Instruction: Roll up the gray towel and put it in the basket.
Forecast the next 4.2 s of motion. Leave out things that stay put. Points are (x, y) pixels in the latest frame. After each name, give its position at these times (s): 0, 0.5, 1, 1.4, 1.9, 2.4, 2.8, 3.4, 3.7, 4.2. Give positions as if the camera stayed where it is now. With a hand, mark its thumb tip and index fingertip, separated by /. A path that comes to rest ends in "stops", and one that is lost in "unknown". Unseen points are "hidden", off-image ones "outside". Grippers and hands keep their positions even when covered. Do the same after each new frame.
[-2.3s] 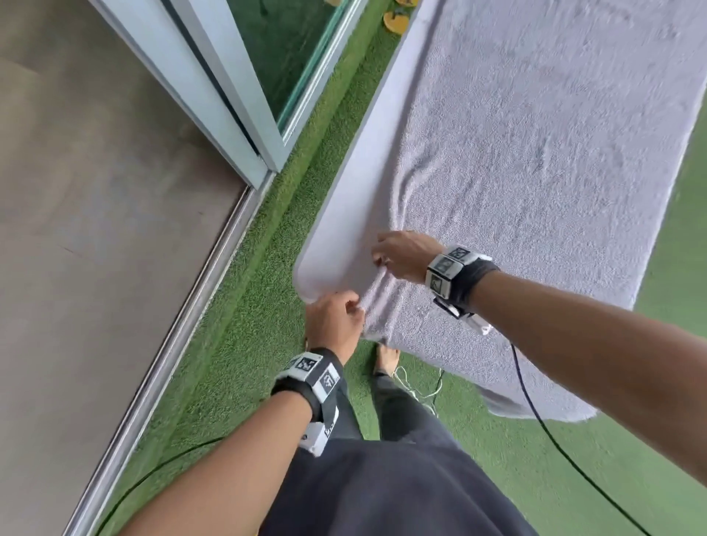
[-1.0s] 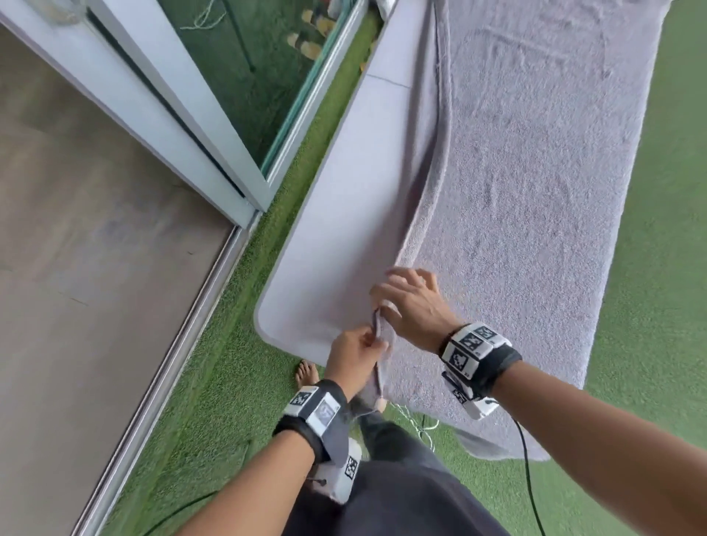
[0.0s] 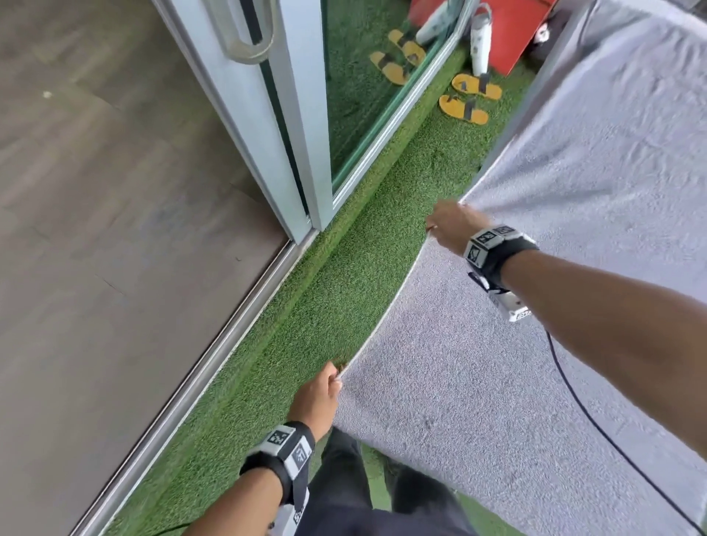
gray towel: (552, 243) (580, 280) stops
left hand: (336, 377)/(338, 382) (334, 435)/(336, 435) unknown
right hand: (430, 226)/(429, 232) (466, 344)/(454, 337) unknown

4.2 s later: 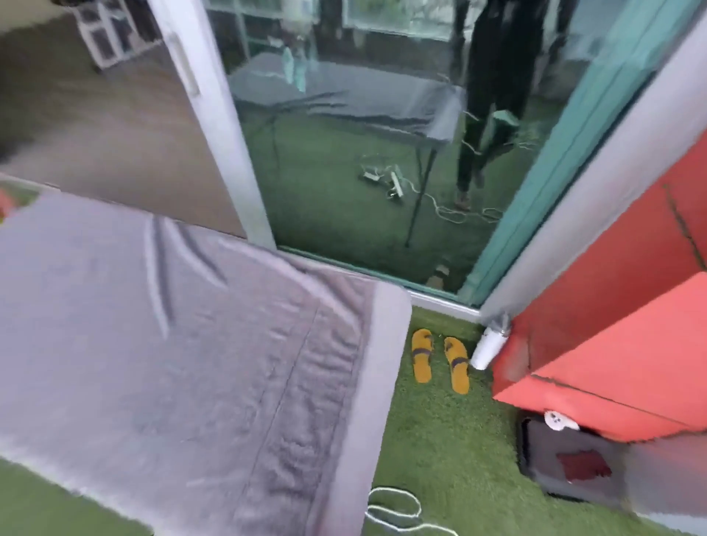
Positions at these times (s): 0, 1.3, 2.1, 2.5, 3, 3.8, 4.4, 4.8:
gray towel: (166, 359) (166, 359) (222, 303) (226, 305) (236, 313) (239, 312) (254, 311) (254, 319)

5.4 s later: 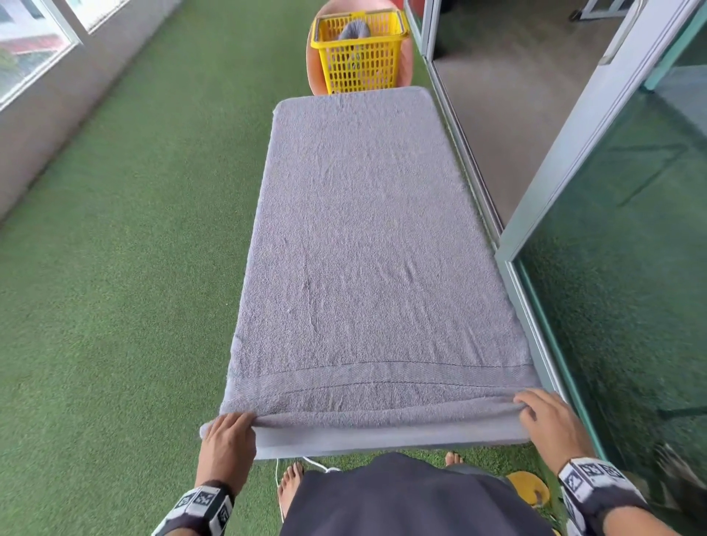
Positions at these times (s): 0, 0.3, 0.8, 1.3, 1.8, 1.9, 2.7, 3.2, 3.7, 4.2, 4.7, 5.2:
gray towel: (370, 252) (369, 251) (369, 246) (368, 240) (367, 234) (369, 234) (366, 219) (364, 210) (365, 220) (368, 258) stops
left hand: (245, 430)/(254, 429) (246, 427)/(245, 412) (247, 419)/(255, 423) (248, 427)/(257, 403) (246, 402)/(256, 386) (252, 412)/(263, 391) (263, 376)/(267, 370) (266, 364)/(269, 348) (254, 379)/(270, 366) (250, 417)/(263, 419) (260, 406)/(270, 405) (271, 391)/(275, 388)
right hand: (530, 419)/(516, 408) (526, 409)/(518, 406) (526, 411)/(514, 403) (516, 409)/(502, 389) (518, 391)/(505, 378) (510, 399)/(497, 381) (496, 373)/(487, 356) (492, 351)/(481, 331) (496, 356)/(481, 343) (510, 407)/(496, 397) (506, 392)/(498, 387) (492, 377)/(491, 379)

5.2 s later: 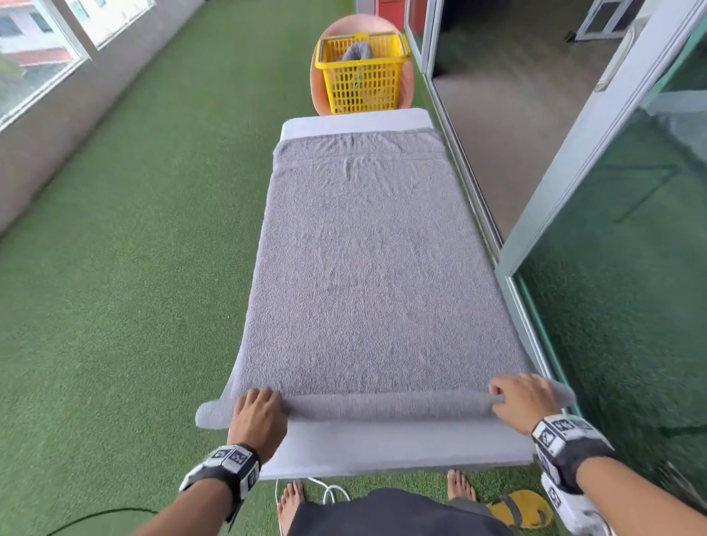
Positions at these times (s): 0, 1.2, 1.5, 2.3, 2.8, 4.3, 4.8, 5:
gray towel: (373, 276) (372, 276) (375, 280) (374, 306) (374, 308) (378, 319) (380, 329) (377, 319)
left hand: (277, 411)/(280, 408) (292, 424)/(286, 384) (273, 389)/(282, 371) (274, 424)/(280, 403) (280, 421)/(282, 395) (277, 397)/(280, 364) (289, 404)/(289, 378) (297, 413)/(281, 372)
right hand: (495, 399)/(494, 401) (480, 405)/(478, 369) (485, 379)/(480, 373) (491, 412)/(484, 393) (491, 406)/(482, 379) (489, 388)/(474, 364) (489, 401)/(475, 380) (468, 402)/(468, 367)

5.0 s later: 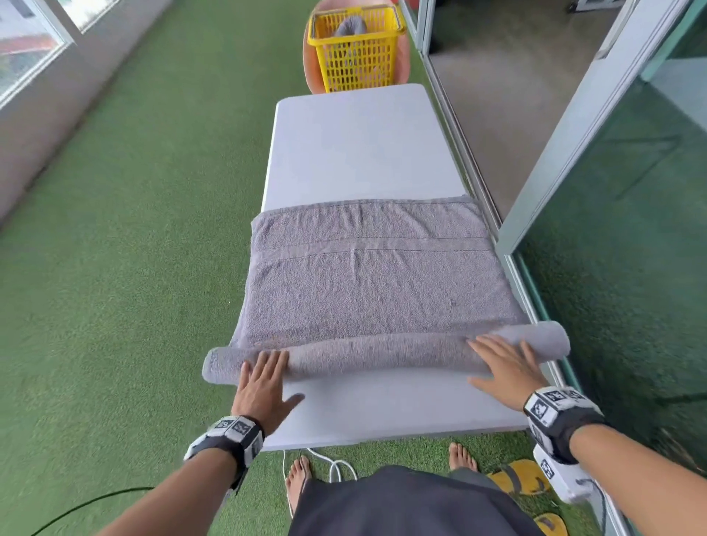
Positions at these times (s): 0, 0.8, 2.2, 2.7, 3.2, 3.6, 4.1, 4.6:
gray towel: (378, 293) (386, 330) (391, 357) (394, 366) (396, 373) (398, 368) (393, 330) (380, 318)
left hand: (302, 386)/(284, 347) (287, 388)/(288, 370) (298, 413)/(297, 386) (302, 404)/(298, 385) (302, 402)/(298, 386) (301, 405)/(300, 373) (291, 351)/(287, 319) (292, 364)/(288, 363)
right hand: (468, 370)/(468, 337) (497, 372)/(486, 346) (492, 395)/(485, 365) (491, 400)/(483, 370) (495, 389)/(484, 356) (489, 390)/(480, 350) (493, 348)/(493, 309) (438, 386)/(459, 381)

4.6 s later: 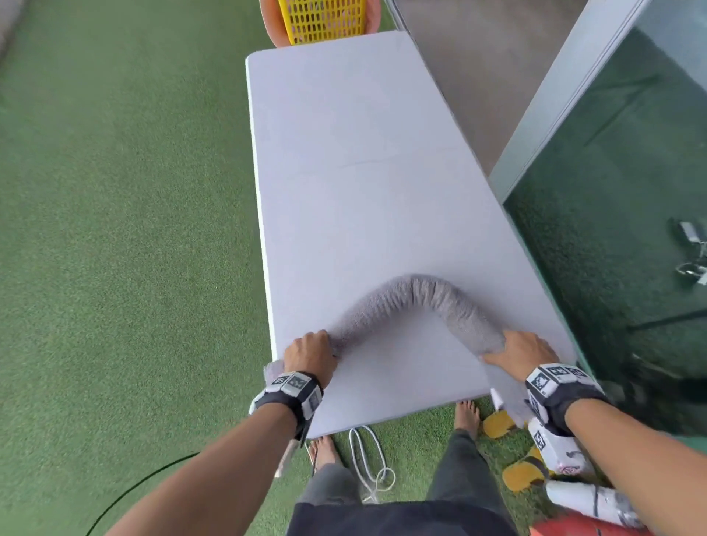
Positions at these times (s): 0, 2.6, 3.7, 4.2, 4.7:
gray towel: (414, 296) hidden hidden hidden outside

